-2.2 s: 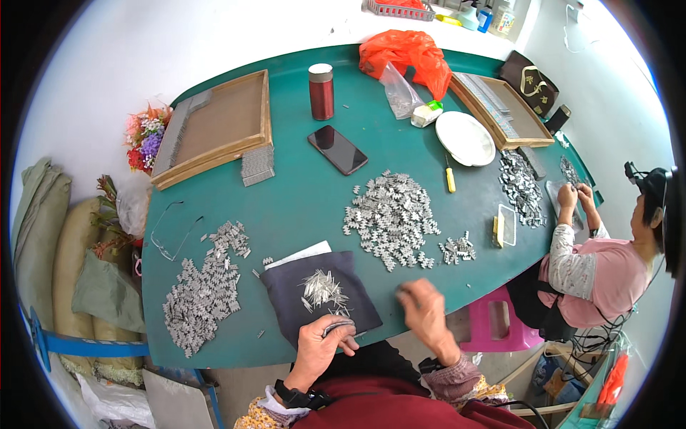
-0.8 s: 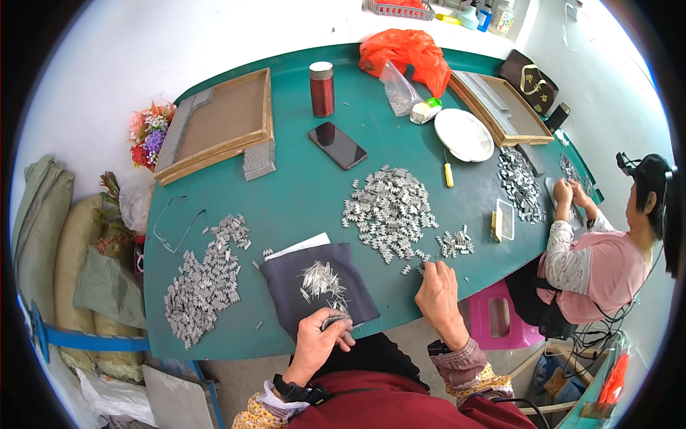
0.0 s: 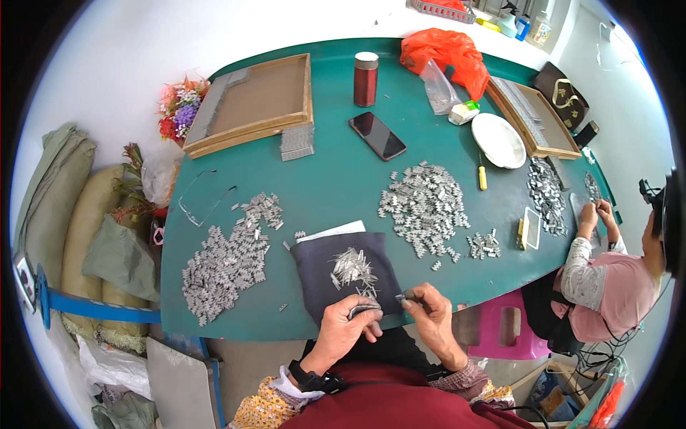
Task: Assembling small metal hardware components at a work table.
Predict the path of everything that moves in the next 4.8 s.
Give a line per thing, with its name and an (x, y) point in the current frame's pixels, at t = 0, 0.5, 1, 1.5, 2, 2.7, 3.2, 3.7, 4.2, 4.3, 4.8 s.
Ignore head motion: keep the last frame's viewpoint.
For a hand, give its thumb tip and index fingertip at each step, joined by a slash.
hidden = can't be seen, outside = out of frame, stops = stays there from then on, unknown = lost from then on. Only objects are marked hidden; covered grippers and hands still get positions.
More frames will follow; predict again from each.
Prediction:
metal watch band strip: (364, 309) (353, 308) (351, 312) (331, 308) (316, 315) (325, 317) (330, 319) (330, 319) (328, 319) (328, 319) (315, 317)
small metal link: (401, 297) (373, 310) hidden hidden hidden hidden hidden hidden hidden hidden hidden
left hand: (376, 311)/(378, 308) (364, 311)/(366, 307) (361, 313)/(363, 311) (342, 310)/(344, 308) (325, 315)/(328, 313) (333, 317)/(335, 317) (338, 319)/(339, 318) (338, 319)/(340, 318) (338, 320)/(340, 318) (337, 319)/(340, 319) (324, 319)/(326, 316)
right hand: (405, 303)/(408, 298) (377, 313)/(378, 308) (374, 313)/(372, 309) (376, 298)/(373, 293) (366, 313)/(357, 308) (355, 308)/(354, 303) (345, 308)/(345, 307) (347, 315)/(343, 309) (378, 314)/(364, 299) (374, 319)/(359, 303) (373, 303)/(359, 295)

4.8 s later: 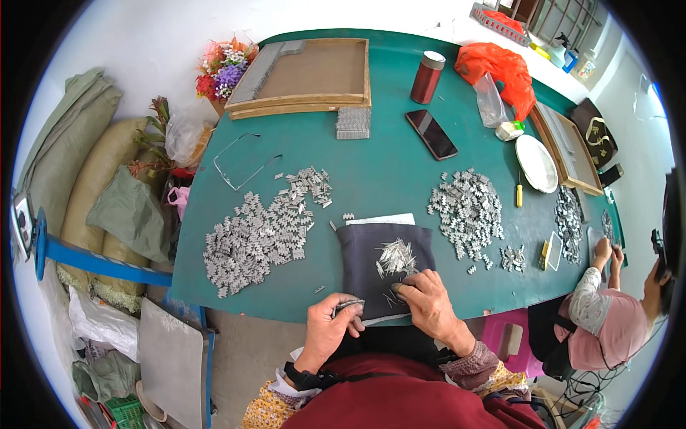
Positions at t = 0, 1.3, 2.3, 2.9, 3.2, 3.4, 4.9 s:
metal watch band strip: (348, 304) (351, 302) (356, 306) (355, 308) (354, 308) (350, 309) (361, 311)
left hand: (358, 306)/(359, 304) (359, 306)/(361, 304) (363, 308)/(366, 306) (363, 308)/(368, 307) (363, 308)/(368, 307) (358, 308)/(363, 305) (369, 312)/(372, 311)
right hand: (408, 297)/(398, 287) (405, 295)/(399, 289) (368, 301)/(371, 296) (369, 300)/(369, 297) (369, 305)/(367, 300) (364, 320)/(357, 303) (384, 296)/(383, 295)

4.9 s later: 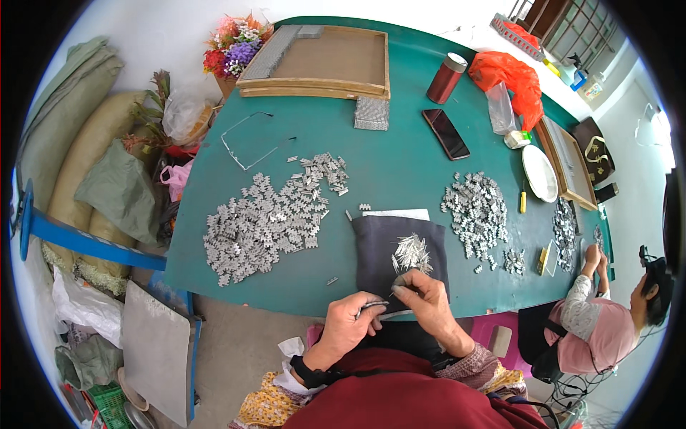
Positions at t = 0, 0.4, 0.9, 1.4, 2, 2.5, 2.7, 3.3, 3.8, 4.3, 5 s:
metal watch band strip: (372, 305) (374, 308) (375, 311) (376, 308) (374, 314) (370, 313) (372, 311) (374, 306) (383, 282) (394, 272) (400, 303)
left hand: (380, 306)/(383, 305) (384, 309)/(385, 309) (386, 310)/(387, 313) (385, 312)/(383, 316) (384, 317)/(385, 293) (380, 314)/(381, 287) (381, 313)/(382, 284) (386, 309)/(387, 277) (389, 288)/(394, 278) (400, 283)/(401, 270) (410, 311)/(410, 308)
right hand: (396, 290)/(395, 290) (389, 299)/(387, 296) (387, 304)/(388, 299) (386, 305)/(387, 303) (390, 310)/(389, 307) (386, 328)/(384, 304) (388, 322)/(385, 298) (398, 312)/(388, 297) (403, 291)/(402, 281) (412, 284)/(412, 267) (496, 266)/(502, 266)

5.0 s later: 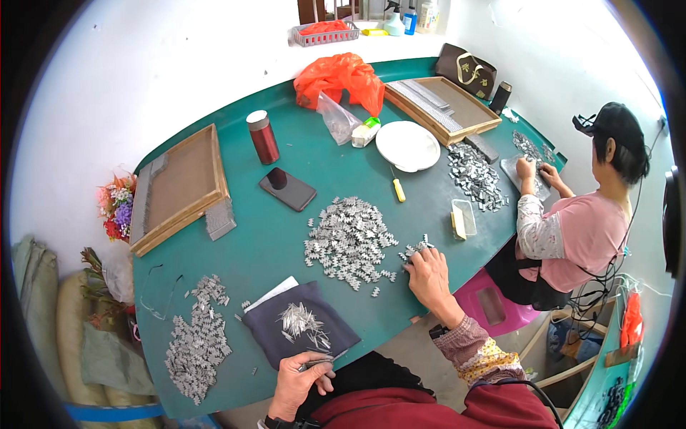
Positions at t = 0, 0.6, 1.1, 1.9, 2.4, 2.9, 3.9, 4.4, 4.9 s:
metal watch band strip: (316, 363) (313, 361) (310, 362) (312, 340) (301, 352) (278, 362) (283, 368) (285, 371) (291, 371)
small metal link: hidden (413, 280) (402, 277) (339, 318) (316, 343) hidden hidden hidden hidden
left hand: (327, 365)/(330, 361) (324, 363)/(327, 359) (323, 365)/(323, 358) (325, 341)/(324, 333) (311, 351)/(311, 344) (288, 360)/(289, 357) unknown
right hand: (409, 267)/(414, 263) (416, 288)/(417, 284) (400, 282)/(406, 275) (347, 318)/(349, 313) (322, 343)/(322, 341) (318, 343)/(313, 340) (326, 342)/(322, 338) (324, 341)/(322, 338) (304, 359)/(302, 354)

